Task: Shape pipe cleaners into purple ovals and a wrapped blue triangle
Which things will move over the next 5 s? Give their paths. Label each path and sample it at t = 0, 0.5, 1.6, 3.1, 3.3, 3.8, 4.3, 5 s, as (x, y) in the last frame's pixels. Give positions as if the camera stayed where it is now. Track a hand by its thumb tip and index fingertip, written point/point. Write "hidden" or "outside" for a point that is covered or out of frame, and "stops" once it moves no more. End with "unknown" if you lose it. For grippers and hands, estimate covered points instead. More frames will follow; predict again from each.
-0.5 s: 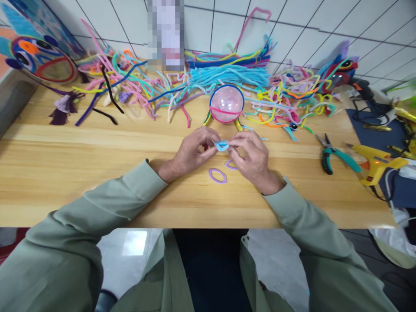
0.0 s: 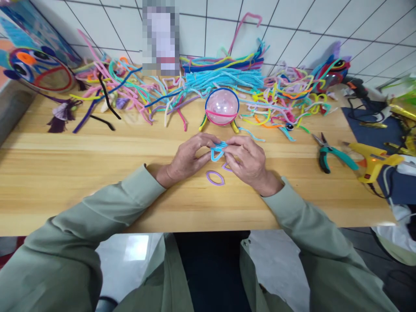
wrapped blue pipe cleaner triangle: (218, 152) (219, 153) (221, 144) (221, 142) (221, 144) (220, 143) (215, 145) (216, 141)
left hand: (216, 153)/(215, 150) (218, 153)/(218, 155) (219, 148)/(217, 149) (222, 151)/(208, 156) (218, 144)/(216, 146) (218, 141)/(210, 148) (219, 146)/(214, 148) (220, 150)/(214, 149)
right hand: (225, 151)/(219, 153) (226, 152)/(219, 152) (222, 148)/(225, 151) (223, 144)/(228, 150) (220, 145)/(229, 152) (222, 143)/(226, 149) (217, 147)/(225, 154) (218, 149)/(225, 155)

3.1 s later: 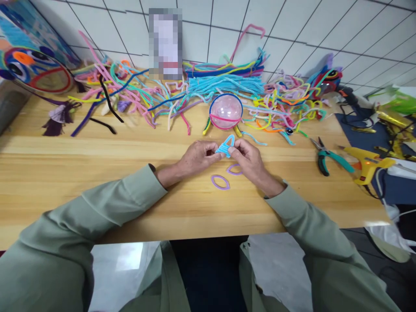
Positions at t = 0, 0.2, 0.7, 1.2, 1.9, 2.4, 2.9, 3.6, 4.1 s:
wrapped blue pipe cleaner triangle: (226, 146) (226, 149) (225, 147) (221, 149) (222, 145) (220, 147) (220, 153) (221, 152) (218, 143)
left hand: (227, 155)/(212, 160) (224, 148)/(221, 150) (224, 145)/(215, 152) (226, 150)/(218, 152) (226, 154)/(219, 153) (222, 151)/(217, 149) (221, 156)/(220, 157) (221, 156)/(220, 156) (224, 144)/(211, 147)
right hand: (227, 148)/(233, 154) (225, 149)/(233, 156) (227, 147)/(230, 153) (222, 151)/(229, 158) (222, 153)/(230, 159) (221, 154)/(227, 159) (243, 147)/(236, 145) (234, 150)/(232, 151) (241, 146)/(234, 145)

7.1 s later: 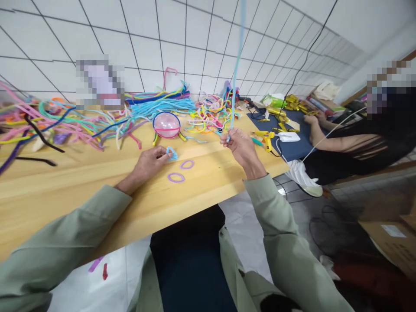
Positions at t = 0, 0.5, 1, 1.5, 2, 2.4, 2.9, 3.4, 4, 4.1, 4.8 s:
long light blue pipe cleaner: (237, 69) (198, 94) (191, 107) (199, 129) (200, 136) (202, 138) (193, 138) (160, 182) (163, 183) (161, 184) (179, 134)
teal-handled pliers: (257, 142) (257, 142) (257, 142) (257, 142) (257, 142) (257, 142) (257, 142) (243, 136) (246, 143) (248, 142) (193, 137)
left hand: (174, 153)/(168, 157) (171, 153)/(168, 144) (171, 155)/(173, 160) (170, 155)/(170, 163) (172, 157)/(170, 164) (172, 159)/(169, 167) (173, 149)/(169, 135) (187, 148)/(182, 152) (190, 140)/(189, 145) (189, 137)/(190, 145) (175, 132)/(177, 141)
right hand: (227, 128)/(229, 135) (187, 129)/(192, 132) (171, 146)/(175, 148) (201, 117)/(202, 126) (231, 105)/(227, 116) (237, 107)/(233, 115) (228, 107)/(221, 116) (232, 137)/(236, 132) (245, 147)/(250, 145) (246, 145)/(247, 144) (189, 146)/(184, 140)

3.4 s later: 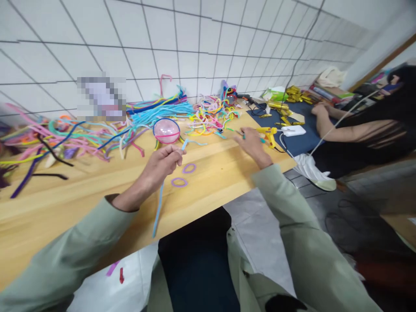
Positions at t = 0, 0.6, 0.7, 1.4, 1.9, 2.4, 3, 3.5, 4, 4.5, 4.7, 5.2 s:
long light blue pipe cleaner: (162, 189) (165, 190) (163, 191) (176, 140) (180, 141) (181, 144) (144, 174) (143, 174) (142, 182) (139, 171) (140, 194) (164, 171)
teal-handled pliers: (244, 135) (248, 141) (250, 141) (194, 142) (193, 147) (193, 148) (193, 149) (193, 149) (224, 123) (225, 137) (221, 147) (222, 147)
left hand: (186, 154)/(182, 157) (188, 146)/(187, 151) (187, 143)/(189, 150) (173, 139)/(176, 148) (178, 143)/(182, 149) (178, 146)/(180, 153) (179, 146)/(181, 153) (177, 147)/(181, 153) (157, 121)/(157, 131) (122, 127)/(114, 136) (124, 155)/(119, 158) (128, 159)/(121, 161)
right hand: (232, 137)/(236, 132) (247, 145)/(251, 143) (248, 144)/(249, 142) (189, 151)/(183, 145) (187, 156)/(182, 147) (187, 156)/(185, 152) (186, 159)/(185, 155) (187, 157)/(190, 159) (216, 131)/(217, 127) (220, 142)/(226, 140) (214, 151)/(218, 141) (185, 187)/(183, 166)

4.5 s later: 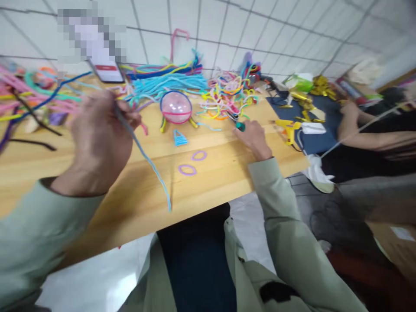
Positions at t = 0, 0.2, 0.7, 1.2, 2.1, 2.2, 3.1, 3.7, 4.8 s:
long light blue pipe cleaner: (144, 154) (143, 179) (170, 155) (166, 151) (215, 165) (214, 162) (172, 203) (168, 209) (172, 198)
teal-handled pliers: (240, 126) (235, 136) (236, 137) (236, 137) (236, 137) (236, 137) (244, 141) (214, 163) (256, 133)
left hand: (124, 93)/(113, 106) (124, 131)/(119, 135) (130, 137)/(120, 138) (117, 129)/(109, 135) (211, 167)/(213, 171) (210, 163)/(211, 169) (205, 153)/(205, 159) (203, 157)/(207, 163) (203, 150)/(202, 158)
right hand: (234, 130)/(240, 129) (226, 140)/(231, 129) (194, 178)/(194, 154) (215, 157)/(215, 164) (227, 153)/(228, 146) (232, 147)/(237, 131) (237, 149)/(233, 143) (211, 175)/(211, 173) (250, 140)/(251, 139)

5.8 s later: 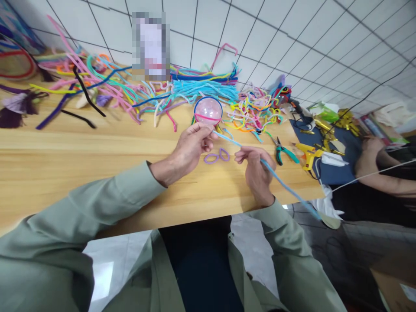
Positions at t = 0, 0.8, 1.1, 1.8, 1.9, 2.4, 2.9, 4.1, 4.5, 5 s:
long light blue pipe cleaner: (266, 166) (280, 143) (292, 108) (285, 125) (282, 132) (257, 120) (272, 116) (255, 159) (241, 169) (232, 173)
left hand: (212, 129)/(211, 132) (235, 153)/(226, 160) (231, 150)/(225, 154) (226, 134)/(218, 144) (226, 136)/(217, 146) (228, 136)/(218, 152) (228, 143)/(215, 156) (228, 188)/(220, 195) (232, 136)/(225, 147) (220, 123)/(210, 135)
right hand: (249, 150)/(241, 148) (235, 149)/(233, 151) (230, 146)/(230, 145) (226, 131)/(221, 136) (225, 132)/(221, 136) (235, 128)/(228, 137) (239, 125)/(232, 134) (276, 109)/(265, 116) (232, 133)/(219, 126) (214, 144)/(215, 148)

